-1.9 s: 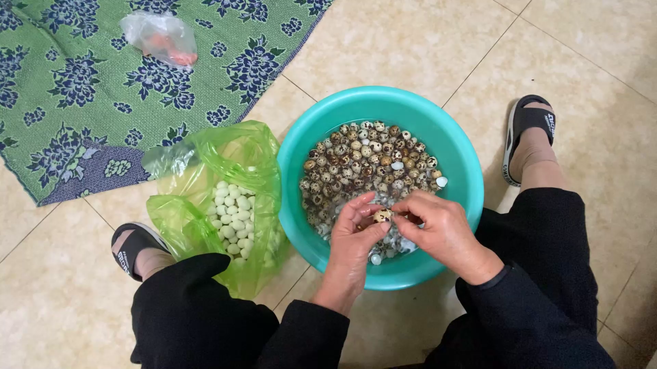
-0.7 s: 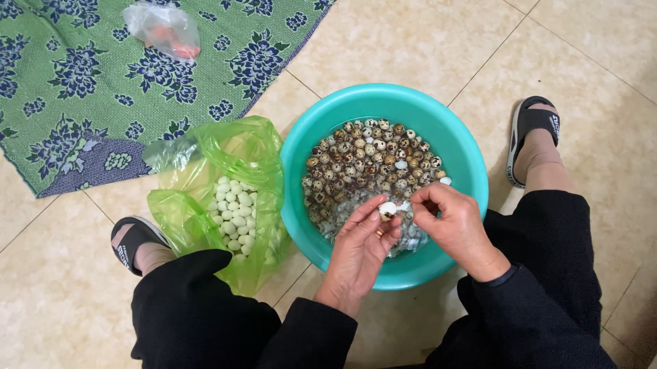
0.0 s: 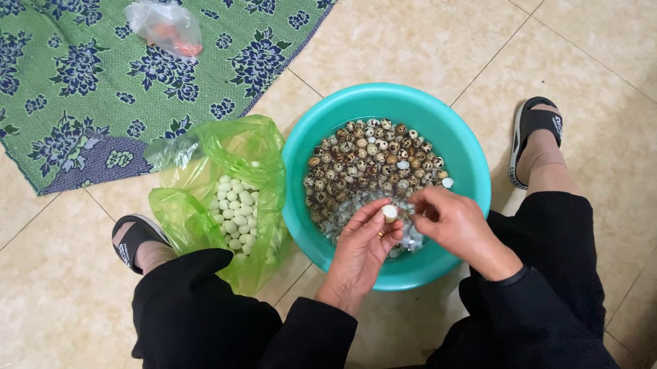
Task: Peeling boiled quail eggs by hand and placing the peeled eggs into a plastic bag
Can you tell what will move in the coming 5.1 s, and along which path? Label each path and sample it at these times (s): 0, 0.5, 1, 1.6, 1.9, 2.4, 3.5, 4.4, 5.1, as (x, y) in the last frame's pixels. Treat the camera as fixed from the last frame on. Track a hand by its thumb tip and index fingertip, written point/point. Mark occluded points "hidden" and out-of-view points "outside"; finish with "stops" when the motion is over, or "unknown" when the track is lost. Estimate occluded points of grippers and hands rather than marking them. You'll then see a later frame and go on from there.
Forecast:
quail egg: (390, 213) (393, 216) (391, 216) (395, 218) (396, 223) (400, 225) (404, 221) (404, 228) (404, 220)
left hand: (382, 214)/(386, 200) (388, 216)/(388, 204) (396, 218)/(390, 196) (405, 228)/(391, 198) (400, 231)/(391, 187) (399, 238)/(392, 187) (407, 223)/(403, 211) (403, 219)/(405, 219) (408, 228)/(396, 194)
right hand: (416, 221)/(415, 209) (406, 219)/(405, 219) (424, 208)/(425, 213) (413, 220)/(412, 214) (407, 225)/(406, 218) (415, 223)/(415, 226) (429, 205)/(432, 213) (416, 229)/(421, 232) (428, 214)/(420, 212)

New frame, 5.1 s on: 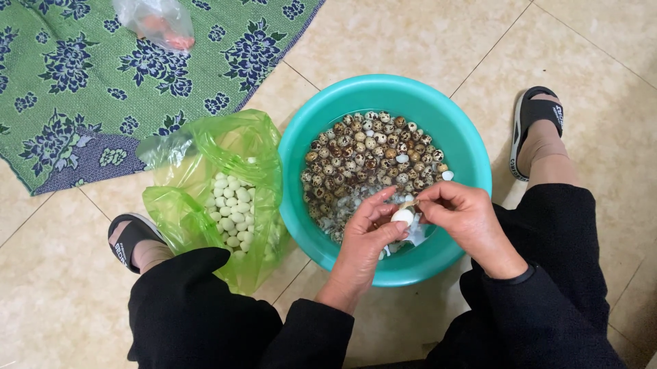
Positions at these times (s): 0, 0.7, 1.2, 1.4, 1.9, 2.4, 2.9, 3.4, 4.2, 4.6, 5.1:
quail egg: (402, 216) (238, 189) hidden hidden hidden hidden hidden hidden hidden hidden hidden
quail egg: hidden hidden hidden hidden (357, 184) (380, 194) (386, 184) (386, 189) stops
left hand: (406, 224)/(393, 190) (229, 188)/(228, 183) (245, 196)/(231, 185) (268, 189)/(258, 173) (356, 187)/(353, 185) (377, 189)/(376, 189) (389, 187)/(377, 176) (388, 192)/(383, 184) (384, 193)/(383, 189) (377, 186)/(380, 189) (389, 195)/(386, 188)
right hand: (426, 209)/(418, 208) (394, 234)/(385, 222) (351, 216)/(354, 215) (355, 220)/(359, 218) (359, 197)/(356, 175) (380, 189)/(377, 184) (391, 176)/(388, 175) (391, 186)/(390, 178) (389, 187)/(387, 182) (392, 186)/(389, 182) (397, 181)/(401, 189)

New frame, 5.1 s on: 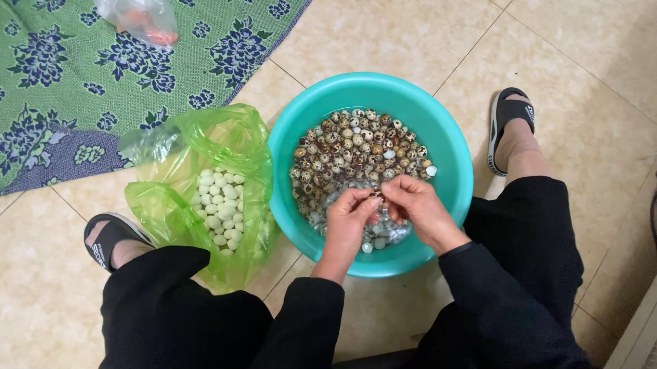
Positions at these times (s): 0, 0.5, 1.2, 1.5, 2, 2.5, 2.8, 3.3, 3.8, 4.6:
quail egg: (376, 196) (380, 199) (383, 202) (390, 208) (380, 206) (375, 203) (377, 204) (378, 201) (373, 203) (377, 209)
left hand: (377, 200)/(373, 193) (379, 202)/(377, 189) (382, 209)/(376, 201) (389, 212)/(383, 202) (375, 210)/(375, 193) (386, 214)/(368, 183) (387, 218)/(368, 184) (379, 207)/(375, 189) (374, 209)/(368, 191) (387, 218)/(371, 200)
right hand: (385, 186)/(387, 194) (393, 205)/(392, 205) (396, 203)/(400, 207) (407, 207)/(410, 213) (405, 209)/(411, 212) (392, 207)/(390, 205) (390, 206)/(390, 207) (399, 206)/(396, 205) (396, 208)/(398, 200) (390, 207)/(391, 211)

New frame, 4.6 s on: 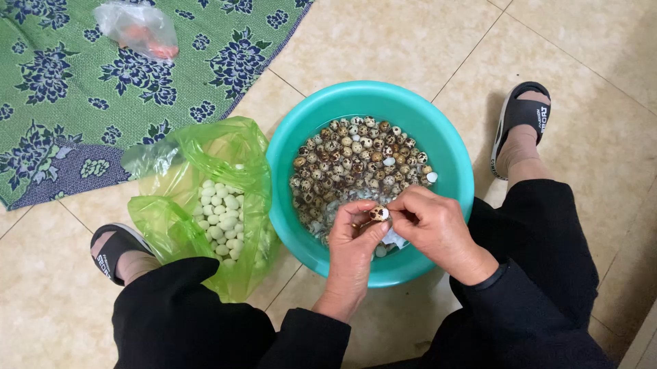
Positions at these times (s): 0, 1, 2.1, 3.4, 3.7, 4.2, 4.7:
quail egg: (379, 214) (374, 209) (388, 218) (388, 222) (390, 223) (386, 218) (384, 217)
left hand: (389, 224)/(372, 205) (378, 216)/(372, 196) (396, 228)/(383, 208) (401, 232)/(384, 213) (397, 239)/(388, 217) (397, 230)/(385, 206) (390, 226)/(382, 205)
right hand: (392, 212)/(393, 217) (399, 215)/(401, 209) (406, 219)/(409, 217) (401, 223)/(398, 225) (405, 225)/(401, 222) (404, 231)/(402, 230) (407, 226)/(407, 220)

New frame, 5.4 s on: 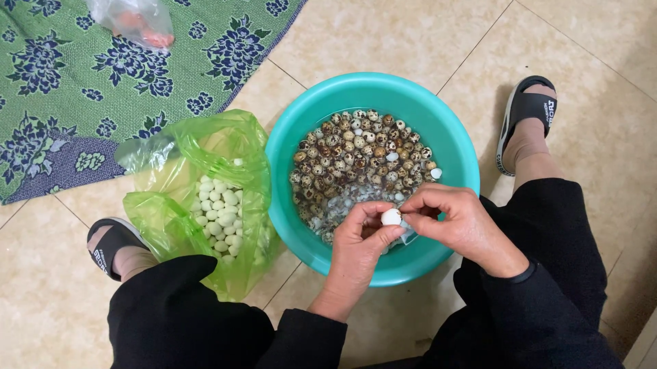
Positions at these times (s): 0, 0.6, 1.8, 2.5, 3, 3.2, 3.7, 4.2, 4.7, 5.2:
quail egg: (391, 217) (392, 218) (381, 215) (381, 215) (387, 218) (384, 217) (385, 215) (375, 208) (381, 212) (385, 216)
left hand: (405, 231)/(391, 210) (408, 231)/(393, 211) (380, 217)/(376, 207) (384, 225)/(373, 216) (384, 222)/(379, 210) (384, 218)/(380, 205) (393, 221)/(388, 200) (371, 212)/(371, 195) (381, 214)/(377, 198) (389, 227)/(381, 211)
right hand: (409, 220)/(408, 220) (411, 220)/(409, 224) (398, 222)/(399, 213) (400, 218)/(398, 214) (410, 223)/(406, 217) (409, 217)/(408, 222) (419, 213)/(416, 212) (424, 217)/(433, 217) (395, 216)/(396, 209) (404, 218)/(400, 210)

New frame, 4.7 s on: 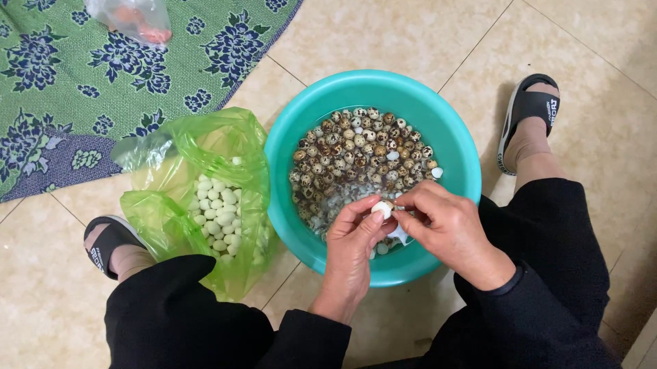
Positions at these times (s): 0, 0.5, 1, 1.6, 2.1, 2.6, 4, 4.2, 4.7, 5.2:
quail egg: (382, 210) (386, 213) (388, 216) (385, 216) (380, 205) (375, 202) (385, 207) (386, 208) (358, 209) (224, 208)
left hand: (382, 212)/(378, 196) (390, 225)/(382, 209) (388, 224)/(379, 197) (381, 217)/(369, 192) (371, 211)/(369, 193) (368, 206)/(370, 196) (390, 213)/(381, 200) (380, 207)/(383, 200) (336, 199)/(367, 211) (203, 215)/(234, 203)
right hand: (396, 214)/(397, 207) (405, 216)/(401, 208) (411, 218)/(410, 215) (406, 211)/(404, 212) (414, 207)/(412, 208) (422, 204)/(419, 203) (405, 210)/(407, 215) (411, 207)/(408, 210) (406, 208)/(404, 209) (387, 227)/(385, 221)

